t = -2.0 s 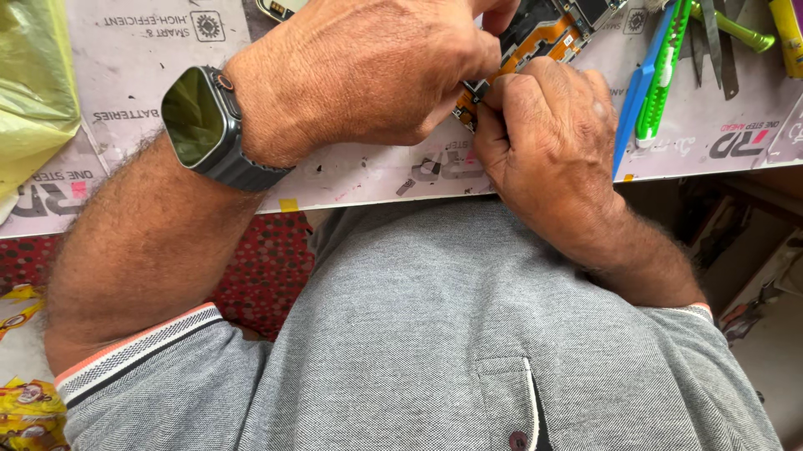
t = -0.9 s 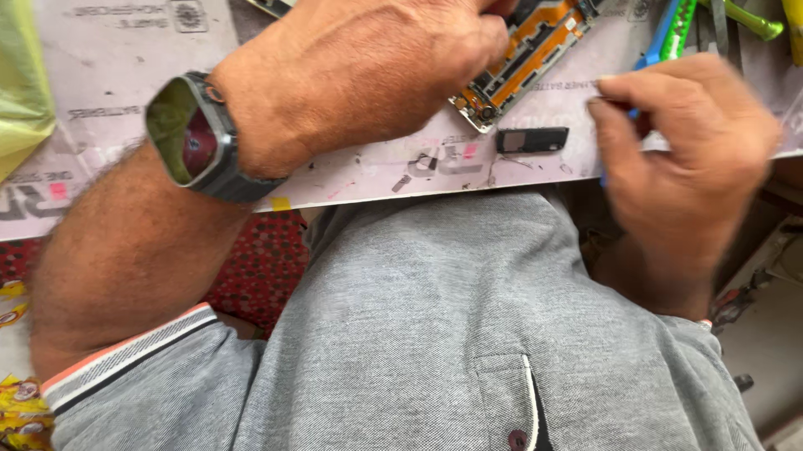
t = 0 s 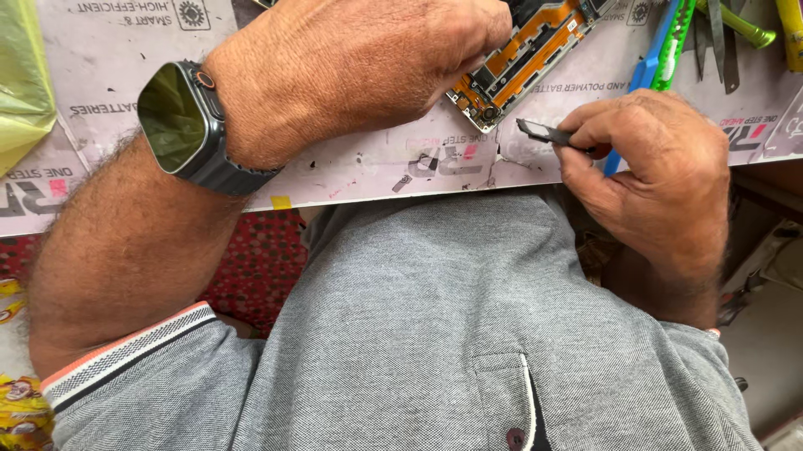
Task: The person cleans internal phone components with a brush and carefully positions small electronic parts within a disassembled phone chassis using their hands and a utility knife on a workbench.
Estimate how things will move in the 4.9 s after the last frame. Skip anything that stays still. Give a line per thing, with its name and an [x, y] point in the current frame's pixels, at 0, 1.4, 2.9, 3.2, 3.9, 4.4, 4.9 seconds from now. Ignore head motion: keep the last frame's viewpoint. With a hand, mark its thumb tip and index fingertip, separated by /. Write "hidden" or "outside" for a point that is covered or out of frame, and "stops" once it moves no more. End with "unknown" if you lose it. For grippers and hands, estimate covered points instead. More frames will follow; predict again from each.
small black speaker module: [552, 134] [475, 114] [469, 105] [471, 109] [482, 103] [480, 112] [462, 117]
left hand: [475, 51]/[477, 43] [447, 63]/[464, 48] [462, 79]/[474, 34] [465, 83]/[474, 40] [469, 75]/[472, 40] [484, 172]/[469, 111] [469, 167]/[466, 117]
right hand: [557, 142]/[583, 140] [467, 139]/[482, 104] [484, 148]/[487, 123] [482, 146]/[496, 126] [495, 141]/[526, 121] [494, 184]/[516, 171] [500, 198]/[525, 189]

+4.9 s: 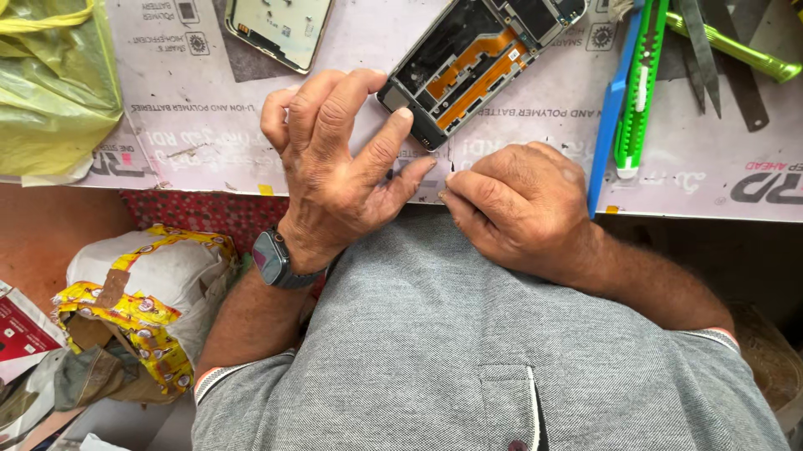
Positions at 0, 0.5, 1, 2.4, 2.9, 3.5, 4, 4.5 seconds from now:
small black speaker module: [413, 114] [409, 110] [457, 132] [479, 157] [458, 173] [445, 169] stops
left hand: [425, 162]/[404, 114] [388, 144]/[347, 78] [392, 143]/[356, 82] [382, 141]/[373, 87] [393, 142]/[387, 94] [394, 146]/[397, 98] [394, 134]/[387, 95] [370, 77]/[369, 73]
right hand: [447, 191]/[458, 182] [431, 161]/[439, 131] [445, 137]/[444, 107] [498, 179]/[486, 170] [485, 192]/[473, 186] [457, 128]/[459, 113] stops

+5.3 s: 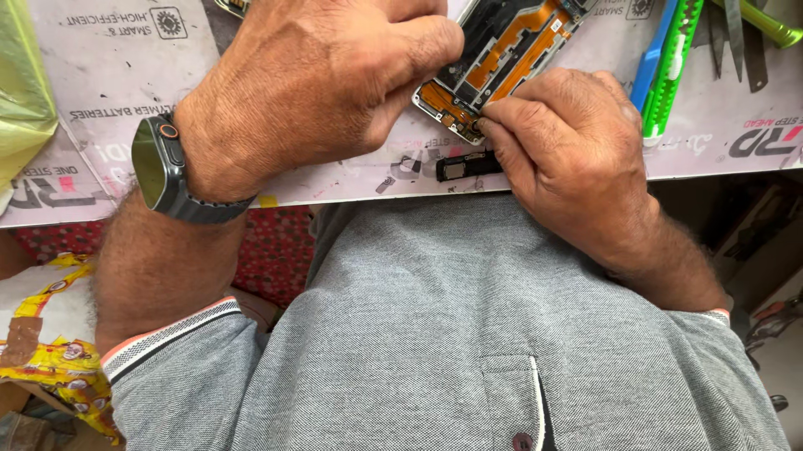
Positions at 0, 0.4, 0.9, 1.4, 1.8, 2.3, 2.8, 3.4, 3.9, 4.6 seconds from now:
left hand: [414, 64]/[424, 59] [417, 75]/[418, 67] [415, 64]/[415, 58] [410, 63]/[408, 64] [411, 63]/[409, 61] [411, 64]/[407, 61] [406, 56]/[416, 58] [419, 75]/[409, 62] [416, 70]/[410, 61] [437, 157]/[430, 151]
right hand: [482, 121]/[492, 108] [483, 123]/[493, 110] [507, 114]/[506, 102] [520, 111]/[514, 104] [519, 111]/[510, 103] [517, 113]/[511, 107] [519, 111]/[512, 107] [472, 125]/[484, 110] [464, 119]/[479, 114] [468, 179]/[483, 170]

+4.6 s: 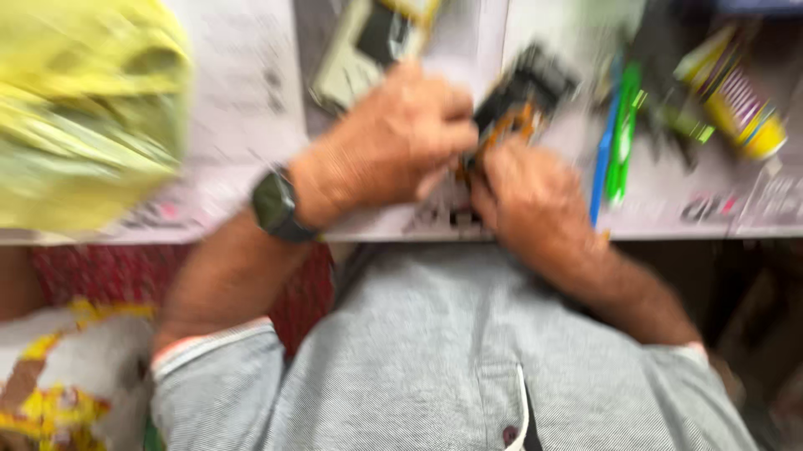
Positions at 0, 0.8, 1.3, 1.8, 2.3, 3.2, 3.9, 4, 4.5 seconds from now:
green utility knife: [624, 132] [624, 132] [624, 132] [624, 132] [624, 132] [624, 132] [655, 61] [720, 67] [594, 94]
left hand: [451, 157]/[445, 149] [444, 64]/[438, 56] [444, 59]/[437, 50] [436, 60]/[440, 52] [440, 52]/[438, 52] [451, 58]/[470, 55] [433, 55]/[438, 52] [429, 50]/[437, 46] [427, 51]/[439, 47]
right hand: [476, 180]/[490, 171] [507, 92]/[515, 80] [488, 99]/[495, 85] [555, 82]/[563, 76] [652, 107]/[656, 86] [772, 99]/[796, 76] [660, 105]/[675, 94] [663, 114]/[681, 102] [595, 121]/[599, 85]

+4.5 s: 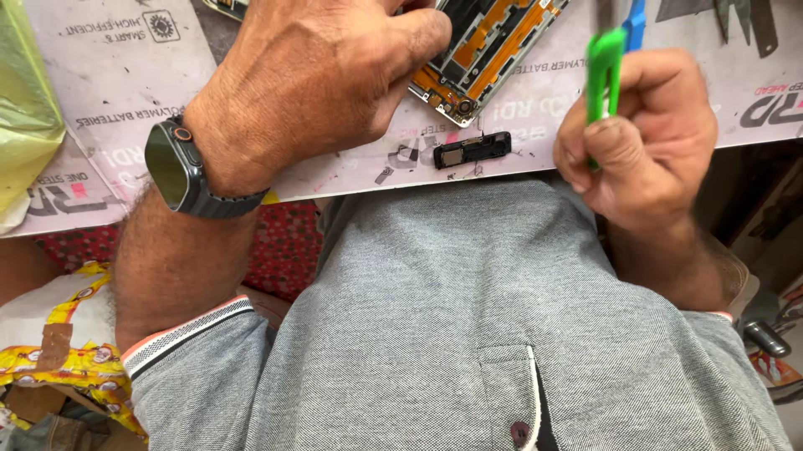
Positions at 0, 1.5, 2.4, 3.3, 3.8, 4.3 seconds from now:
green utility knife: [604, 88] [580, 146] [567, 163] [579, 169] stops
left hand: [399, 54]/[412, 48] [401, 69]/[406, 59] [408, 66]/[413, 56] [396, 70]/[407, 56] [399, 65]/[407, 58] [397, 64]/[405, 57]
right hand: [608, 120]/[611, 73] [516, 148]/[534, 117] [506, 156]/[518, 128] [509, 160]/[524, 138] [514, 151]/[523, 134] [513, 151]/[526, 129]

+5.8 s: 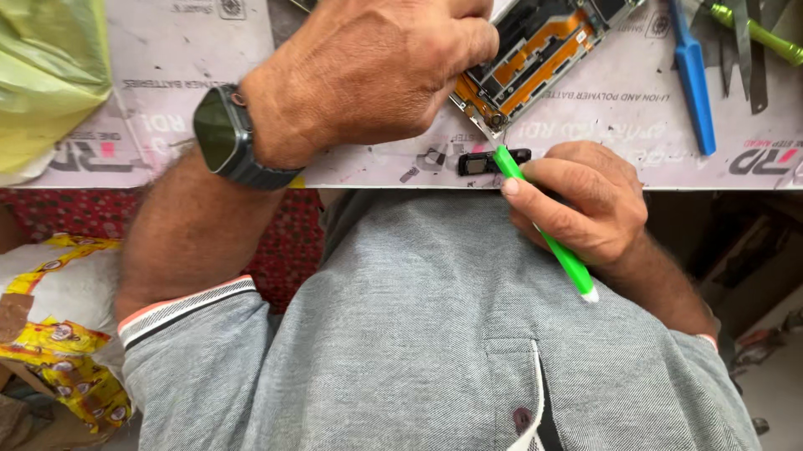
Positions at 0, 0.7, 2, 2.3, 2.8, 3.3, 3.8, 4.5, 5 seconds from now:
green utility knife: [542, 219] [520, 204] [519, 210] [527, 207] [527, 204] [527, 204] [531, 208] [611, 231] [537, 116]
left hand: [454, 66]/[464, 61] [446, 63]/[461, 66] [455, 91]/[471, 75] [444, 79]/[460, 69] [447, 81]/[449, 74] [443, 85]/[443, 81] [452, 85]/[444, 81] [447, 89]/[445, 82] [448, 89]/[436, 82]
right hand: [505, 197]/[506, 183] [488, 184]/[490, 173] [499, 195]/[498, 178] [495, 188]/[500, 170] [490, 190]/[500, 169] [488, 189]/[500, 170] [491, 188]/[502, 170] [551, 205]/[587, 183] [494, 106]/[511, 102]

